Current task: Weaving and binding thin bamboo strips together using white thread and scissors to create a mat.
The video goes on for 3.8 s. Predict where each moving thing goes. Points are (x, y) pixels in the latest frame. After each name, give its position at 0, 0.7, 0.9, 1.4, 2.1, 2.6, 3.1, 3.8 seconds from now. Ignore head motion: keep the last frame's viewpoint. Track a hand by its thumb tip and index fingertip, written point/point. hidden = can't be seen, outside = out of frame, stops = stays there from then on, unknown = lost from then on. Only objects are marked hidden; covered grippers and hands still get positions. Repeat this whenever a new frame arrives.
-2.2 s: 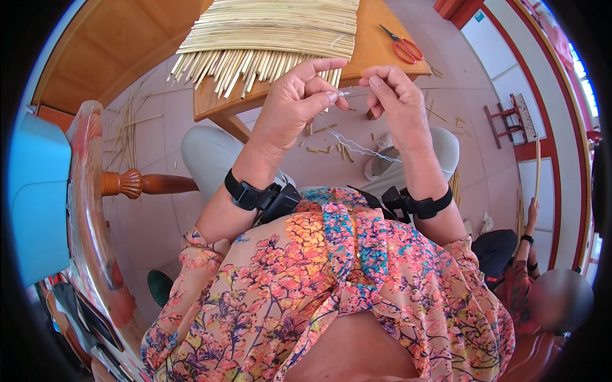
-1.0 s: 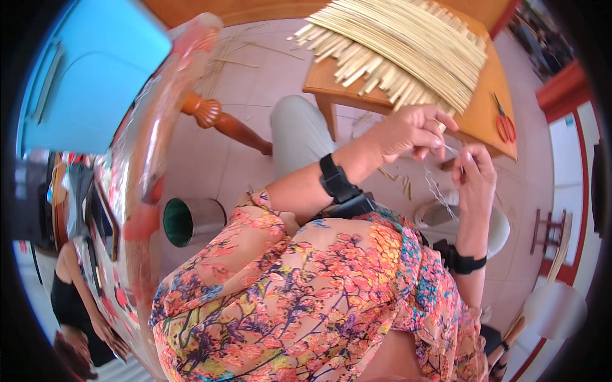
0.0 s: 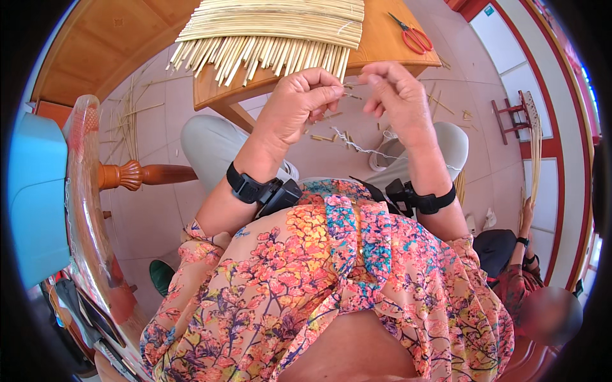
white thread: (346, 139) (351, 137) (348, 138) (332, 116) (344, 126) (344, 131) stops
left hand: (341, 88)/(340, 90) (332, 84)/(334, 85) (327, 83)/(329, 85) (324, 81)/(327, 85) (335, 97)/(338, 97) (331, 94)/(333, 97) stops
right hand: (370, 77)/(365, 72) (350, 100)/(345, 89) (351, 94)/(343, 93) (350, 114)/(350, 110) (351, 94)/(352, 92) (366, 84)/(353, 77) (357, 86)/(339, 87) (349, 89)/(346, 89)

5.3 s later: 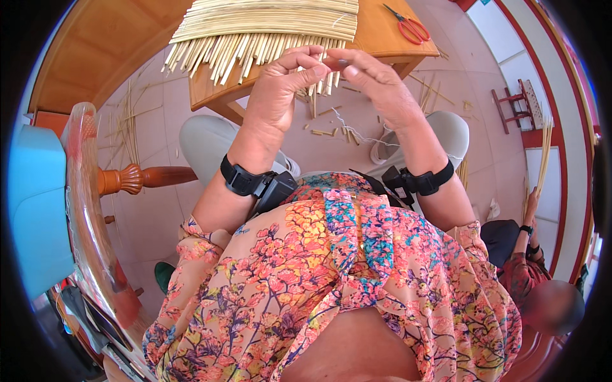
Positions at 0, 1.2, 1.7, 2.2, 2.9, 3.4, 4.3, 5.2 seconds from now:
white thread: (346, 126) (337, 109) (337, 121) (335, 123) (324, 120) (324, 126) (320, 129) (341, 131)
left hand: (322, 68)/(324, 69) (155, 91)/(160, 92) (140, 104)/(146, 103) (141, 111)/(146, 111) (176, 111)/(178, 111) (175, 116)/(176, 116) (178, 116)/(179, 117) (162, 126)/(164, 128)
right hand: (351, 64)/(334, 52) (470, 147)/(468, 152) (476, 158)/(472, 158) (478, 155)/(476, 156) (497, 159)/(499, 150) (503, 150)/(498, 151) (494, 155)/(493, 150) (494, 146)/(493, 148)

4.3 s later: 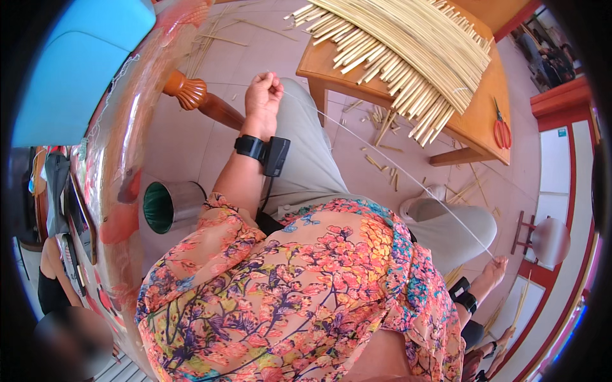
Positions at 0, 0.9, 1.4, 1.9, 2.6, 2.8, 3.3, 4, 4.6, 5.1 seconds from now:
white thread: (394, 163) (409, 175) (387, 173) (408, 179) (403, 185) (403, 185) (400, 181) (424, 172) (432, 135) (427, 151)
left hand: (271, 70)/(272, 71) (246, 69)/(247, 72) (330, 72)/(330, 77) (419, 139)/(413, 144) (437, 165)/(431, 168) (435, 169)/(433, 170) (432, 161)/(429, 163) (443, 150)/(446, 148) (286, 11)/(289, 14) (245, 16)/(245, 22)
right hand: (502, 259)/(504, 254) (506, 252)/(504, 253) (512, 243)/(518, 239) (448, 182)/(461, 150) (442, 169)/(449, 174) (444, 167)/(449, 171) (456, 159)/(449, 162) (455, 160)/(464, 115) (493, 230)/(489, 232) (502, 259)/(499, 262)

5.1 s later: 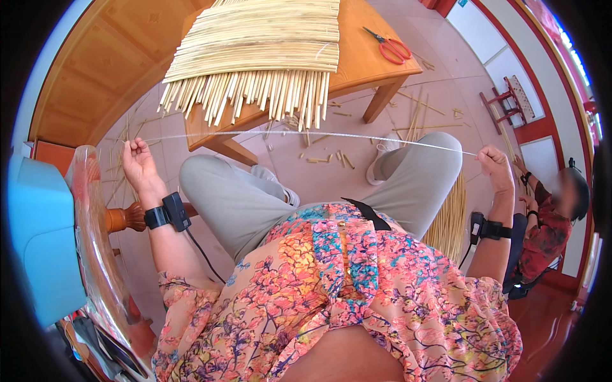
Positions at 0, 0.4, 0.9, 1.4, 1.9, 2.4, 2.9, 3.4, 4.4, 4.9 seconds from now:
white thread: (311, 133) (315, 134) (341, 143) (322, 76) (358, 104) (347, 114) (342, 137) (345, 124) (352, 104) (352, 112)
left hand: (126, 139)/(129, 143) (131, 141)/(134, 144) (229, 103)/(232, 106) (316, 75)/(321, 74) (304, 84)/(293, 74) (287, 74)/(283, 75) (298, 66)/(294, 68) (311, 93)/(296, 62) (315, 61)/(317, 64) (321, 62)/(322, 63)
right hand: (480, 153)/(479, 158) (482, 151)/(481, 154) (466, 114)/(469, 101) (328, 78)/(319, 79) (345, 52)/(343, 55) (317, 62)/(320, 63) (309, 63)/(310, 62) (319, 62)/(322, 64) (350, 40)/(346, 42) (324, 58)/(322, 50)

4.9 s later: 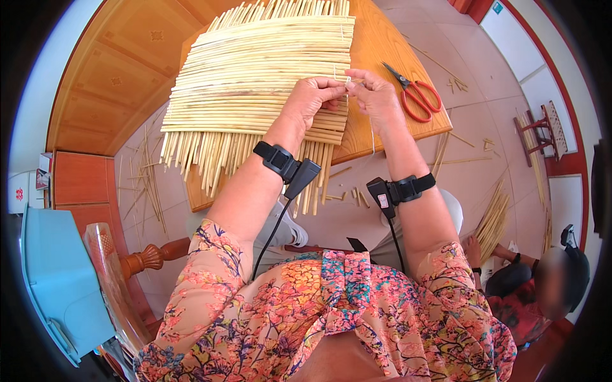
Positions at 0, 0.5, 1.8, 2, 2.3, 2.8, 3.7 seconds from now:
right hand: (349, 82)/(347, 72) (342, 87)/(351, 75) (350, 88)/(350, 86) (348, 87)/(353, 84) (339, 92)/(352, 85) (348, 89)/(350, 88) (352, 80)/(352, 76)

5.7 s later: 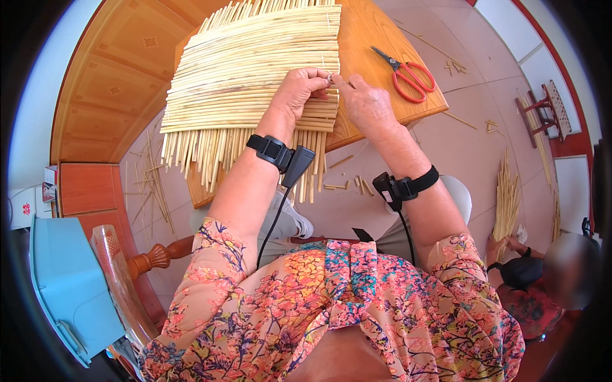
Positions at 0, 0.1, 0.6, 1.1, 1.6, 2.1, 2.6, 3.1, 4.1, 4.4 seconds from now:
white thread: (363, 147) (364, 147) (365, 146) (377, 119) (370, 123) (367, 107) (371, 100) (370, 178) (357, 155) (373, 158)
left hand: (328, 76)/(333, 77) (329, 77)/(333, 77) (330, 75)/(334, 79) (331, 76)/(333, 80) (327, 72)/(329, 78) (333, 61)/(335, 59) (393, 147)/(399, 148) (320, 117)/(338, 142) (224, 127)/(242, 135) (258, 126)/(275, 135)
right hand: (350, 92)/(340, 75) (351, 93)/(340, 75) (349, 92)/(341, 75) (363, 71)/(359, 78) (361, 80)/(354, 83) (388, 157)/(386, 162) (410, 109)/(397, 109) (389, 194)/(385, 201) (489, 191)/(488, 192) (517, 188)/(516, 192)

